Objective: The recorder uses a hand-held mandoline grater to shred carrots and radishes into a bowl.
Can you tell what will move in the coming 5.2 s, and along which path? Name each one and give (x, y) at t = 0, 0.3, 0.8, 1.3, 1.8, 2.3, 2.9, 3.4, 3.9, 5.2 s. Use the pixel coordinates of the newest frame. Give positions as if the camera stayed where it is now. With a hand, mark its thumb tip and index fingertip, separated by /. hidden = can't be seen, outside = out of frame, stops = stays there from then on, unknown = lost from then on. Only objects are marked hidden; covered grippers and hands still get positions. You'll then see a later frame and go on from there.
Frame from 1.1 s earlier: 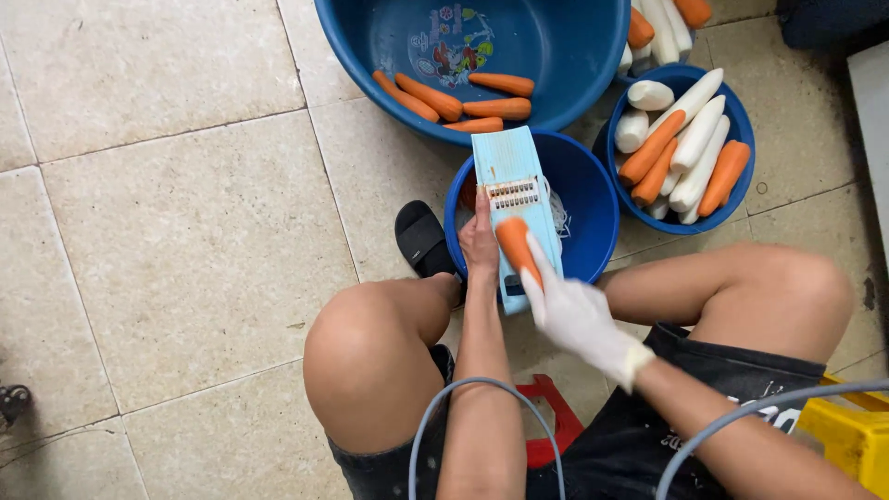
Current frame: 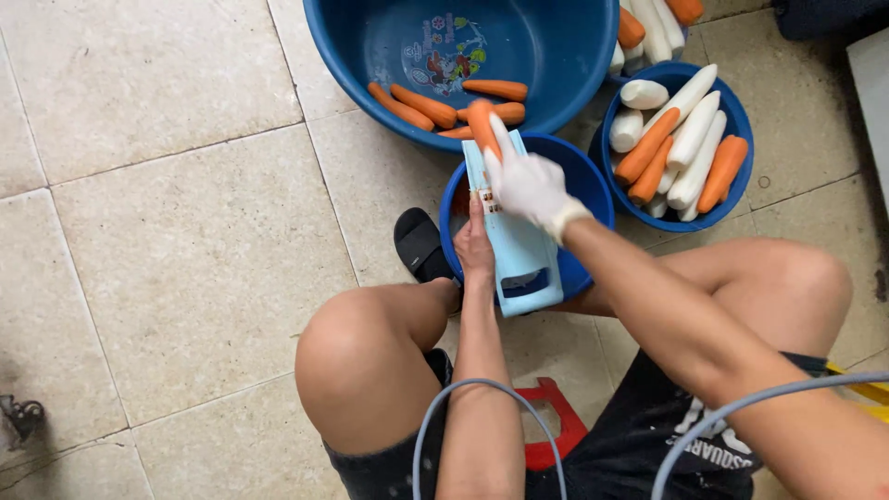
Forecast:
light blue mandoline grater: (511, 222) (507, 220) (504, 222) (506, 220) (507, 223) (508, 222) (509, 219) (509, 219) (510, 220) (493, 233)
peeled orange carrot: (486, 133) (521, 264) (516, 262) (517, 266) (521, 266) (519, 270) (506, 213) (504, 213) (511, 229) hidden
left hand: (472, 200)/(496, 213) (470, 199)/(497, 208) (468, 202)/(495, 212) (469, 202)/(494, 211) (471, 205)/(497, 214) (470, 203)/(496, 211) (472, 202)/(497, 215) (472, 200)/(496, 213) (472, 202)/(498, 213) (457, 204)/(499, 176)
right hand: (493, 171)/(504, 126) (526, 272)/(533, 223) (524, 279)/(530, 232) (524, 282)/(527, 235) (524, 274)/(530, 228) (526, 284)/(531, 238) (509, 240)/(516, 195) (507, 236)/(514, 193) (515, 248)/(513, 214) (490, 261)/(485, 249)

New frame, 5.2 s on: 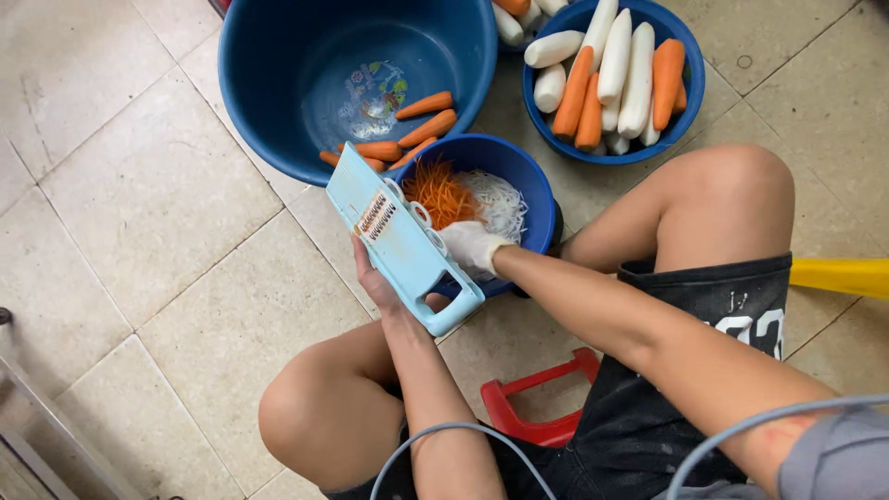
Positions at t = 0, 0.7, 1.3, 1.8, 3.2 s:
light blue mandoline grater: (400, 243) (441, 238) (454, 225) stops
peeled orange carrot: hidden (498, 191) (452, 202) (454, 240) (391, 154)
left hand: (355, 233)/(385, 195) (388, 224)/(427, 193) (406, 216)/(435, 209) (405, 216)/(431, 207) (410, 212)/(440, 210)
right hand: (442, 261)/(441, 251) (496, 217)/(510, 219) (439, 215)/(443, 200) (459, 256)/(459, 216) (400, 173)/(397, 148)

